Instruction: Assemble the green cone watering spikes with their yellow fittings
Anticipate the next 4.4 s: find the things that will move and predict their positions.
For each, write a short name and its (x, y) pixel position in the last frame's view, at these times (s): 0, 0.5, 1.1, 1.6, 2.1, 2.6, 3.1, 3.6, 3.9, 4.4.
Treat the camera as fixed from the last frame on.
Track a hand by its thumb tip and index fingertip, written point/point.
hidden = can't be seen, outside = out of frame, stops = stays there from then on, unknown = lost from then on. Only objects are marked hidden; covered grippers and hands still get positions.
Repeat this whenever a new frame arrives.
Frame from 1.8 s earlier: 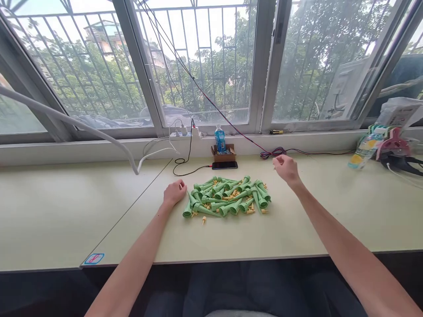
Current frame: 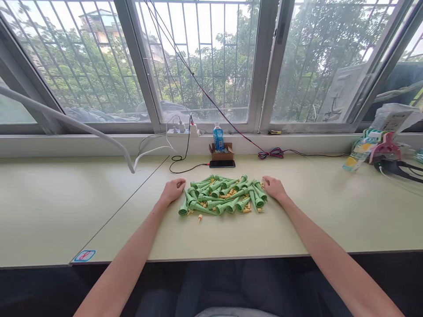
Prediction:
left hand: (184, 184)/(187, 182) (184, 184)/(188, 182) (184, 184)/(187, 183) (184, 184)/(188, 183) (184, 184)/(187, 183) (184, 184)/(187, 183) (184, 184)/(187, 183) (185, 181)/(190, 179) (189, 174)/(195, 177) (193, 175)/(199, 180)
right hand: (265, 182)/(261, 178) (266, 182)/(262, 178) (228, 175)/(223, 174) (224, 185)/(215, 185) (224, 185)/(213, 184) (223, 186)/(214, 185) (223, 188)/(214, 185) (227, 183)/(218, 180) stops

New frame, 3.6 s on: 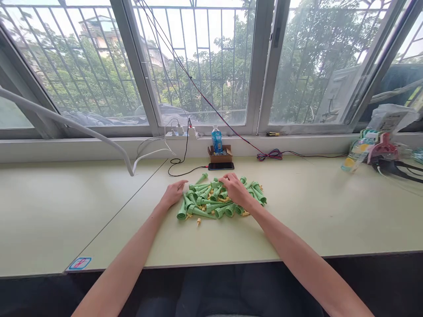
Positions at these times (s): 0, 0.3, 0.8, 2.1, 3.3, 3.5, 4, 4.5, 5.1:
green cone watering spike: (202, 188) (202, 188) (202, 186) (206, 180) (212, 186) (212, 187) (213, 189) stops
left hand: (184, 184)/(189, 182) (188, 177)/(194, 179) (193, 178)/(198, 182) (203, 170)/(208, 171) (210, 174)/(216, 180) (211, 175)/(215, 183) (210, 175)/(215, 182) (211, 175)/(215, 184) (213, 176)/(214, 187)
right hand: (226, 185)/(217, 182) (227, 183)/(219, 179) (225, 184)/(219, 181) (222, 185)/(220, 186) (223, 200)/(222, 200) (223, 200)/(222, 200) (224, 197)/(220, 197) (226, 184)/(218, 182) (227, 181)/(221, 181)

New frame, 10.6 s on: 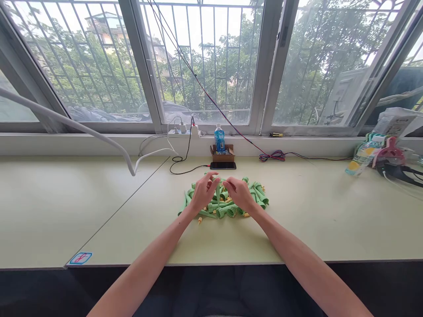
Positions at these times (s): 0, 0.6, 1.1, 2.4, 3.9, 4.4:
green cone watering spike: (218, 188) (219, 181) (217, 178) (221, 181) stops
left hand: (219, 179)/(220, 175) (223, 185)/(223, 174) (220, 180)/(219, 173) (224, 186)/(223, 176) stops
right hand: (225, 182)/(228, 191) (228, 179)/(227, 186) (223, 183)/(222, 178) (228, 178)/(228, 187) (226, 182)/(227, 187) (227, 181)/(229, 191)

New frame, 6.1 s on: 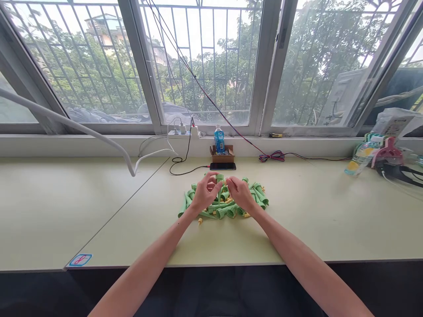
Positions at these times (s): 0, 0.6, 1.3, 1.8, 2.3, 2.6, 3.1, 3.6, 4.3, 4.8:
left hand: (223, 183)/(220, 176) (220, 179)/(217, 175) (225, 185)/(222, 177) (224, 183)/(221, 176) (226, 187)/(223, 178) (226, 188)/(223, 178) (227, 188)/(224, 178) (226, 185)/(222, 174) (216, 174)/(219, 198) (217, 176)/(222, 196)
right hand: (227, 180)/(227, 188) (224, 184)/(221, 180) (227, 181)/(231, 190) (229, 179)/(230, 189) (229, 178)/(231, 189) (229, 178)/(232, 191) (229, 178)/(232, 191) (230, 177)/(233, 190) (228, 181)/(230, 191) (228, 180)/(229, 189)

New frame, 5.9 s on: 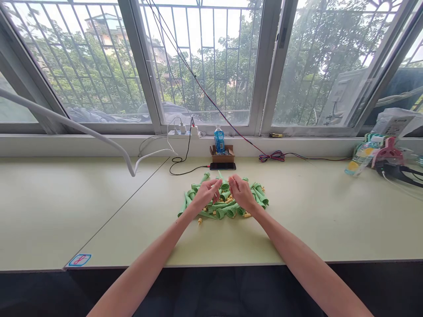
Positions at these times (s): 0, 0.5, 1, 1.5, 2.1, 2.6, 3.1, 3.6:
left hand: (223, 181)/(222, 191) (225, 183)/(225, 189) (227, 186)/(227, 185) (226, 184)/(224, 178) (221, 177)/(222, 199) (223, 180)/(223, 195) (228, 186)/(222, 192) (227, 186)/(224, 186)

